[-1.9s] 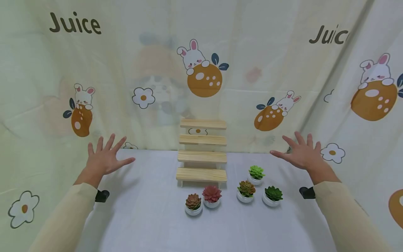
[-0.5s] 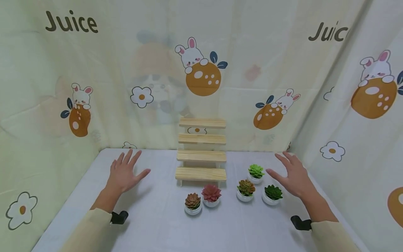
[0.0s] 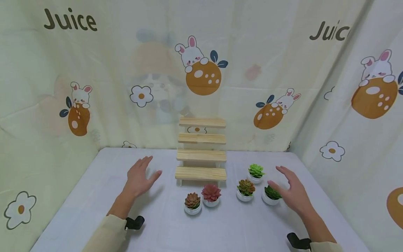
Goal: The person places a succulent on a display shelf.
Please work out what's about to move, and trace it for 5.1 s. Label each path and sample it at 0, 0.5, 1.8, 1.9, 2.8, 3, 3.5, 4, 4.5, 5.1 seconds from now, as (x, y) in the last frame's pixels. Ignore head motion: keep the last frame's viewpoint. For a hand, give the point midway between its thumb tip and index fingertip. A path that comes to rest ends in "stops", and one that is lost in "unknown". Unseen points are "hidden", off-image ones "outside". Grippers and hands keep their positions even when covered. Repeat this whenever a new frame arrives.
dark green succulent in white pot: (271, 195) (271, 195) (272, 195) (272, 195) (270, 187) (268, 184) (259, 175) (243, 163) (229, 153) (214, 142)
left hand: (165, 163) (178, 164) (186, 169) stops
right hand: (277, 172) (275, 181) (274, 190) (274, 190) (273, 183) (271, 180) (262, 172) (247, 161) (234, 151) (220, 141)

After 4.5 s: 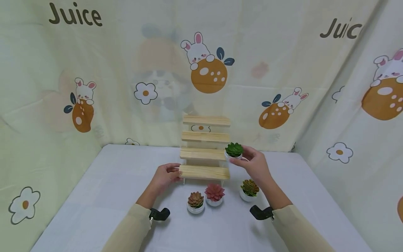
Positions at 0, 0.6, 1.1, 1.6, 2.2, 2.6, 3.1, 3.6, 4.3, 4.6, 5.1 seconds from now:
dark green succulent in white pot: (234, 153) (219, 141) (208, 128) (201, 119) (198, 114) stops
right hand: (239, 151) (225, 141) (214, 129) (207, 119) (204, 114) (204, 114) (212, 117) (228, 127) (253, 149) (260, 157) (268, 168)

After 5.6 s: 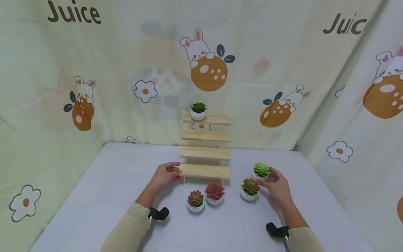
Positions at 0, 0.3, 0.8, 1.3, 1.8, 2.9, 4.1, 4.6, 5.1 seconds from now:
light green succulent in white pot: (261, 172) (261, 172) (261, 173) (262, 173) (264, 172) (250, 162) (229, 145) (224, 135) (222, 124)
right hand: (269, 171) (267, 171) (265, 172) (267, 172) (269, 170) (255, 162) (235, 145) (230, 137) (228, 127)

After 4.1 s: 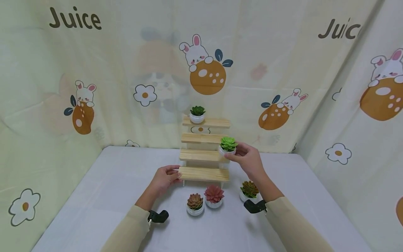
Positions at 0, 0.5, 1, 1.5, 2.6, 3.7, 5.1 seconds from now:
light green succulent in white pot: (228, 147) (223, 138) (221, 127) (219, 118) (216, 114) stops
right hand: (234, 147) (229, 139) (227, 129) (224, 121) (222, 118) (230, 122) (249, 161)

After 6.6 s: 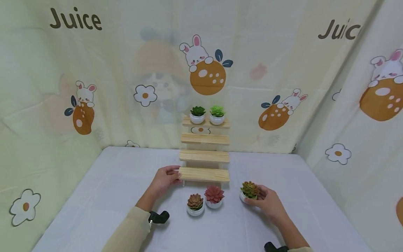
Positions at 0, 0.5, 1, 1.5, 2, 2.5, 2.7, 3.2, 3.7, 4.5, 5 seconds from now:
orange-green succulent in white pot: (249, 193) (249, 192) (249, 192) (249, 192) (249, 191) (248, 191) (246, 188) (242, 179) (234, 166) (219, 152) (211, 144)
right hand: (253, 189) (254, 190) (254, 190) (254, 189) (253, 189) (252, 188) (250, 186) (246, 177) (238, 165) (224, 152) (216, 145)

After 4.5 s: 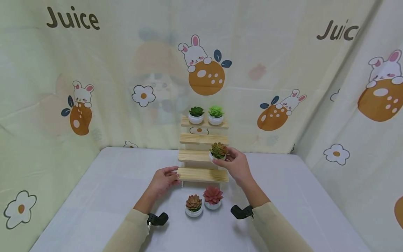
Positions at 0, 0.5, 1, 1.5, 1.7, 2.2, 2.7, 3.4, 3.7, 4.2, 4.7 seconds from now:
orange-green succulent in white pot: (218, 153) (209, 145) (205, 138) (200, 133) (199, 132) (197, 131) stops
right hand: (223, 153) (215, 146) (210, 139) (206, 135) (205, 134) (203, 133) (202, 133) (202, 134) (204, 134) (212, 136) (216, 143)

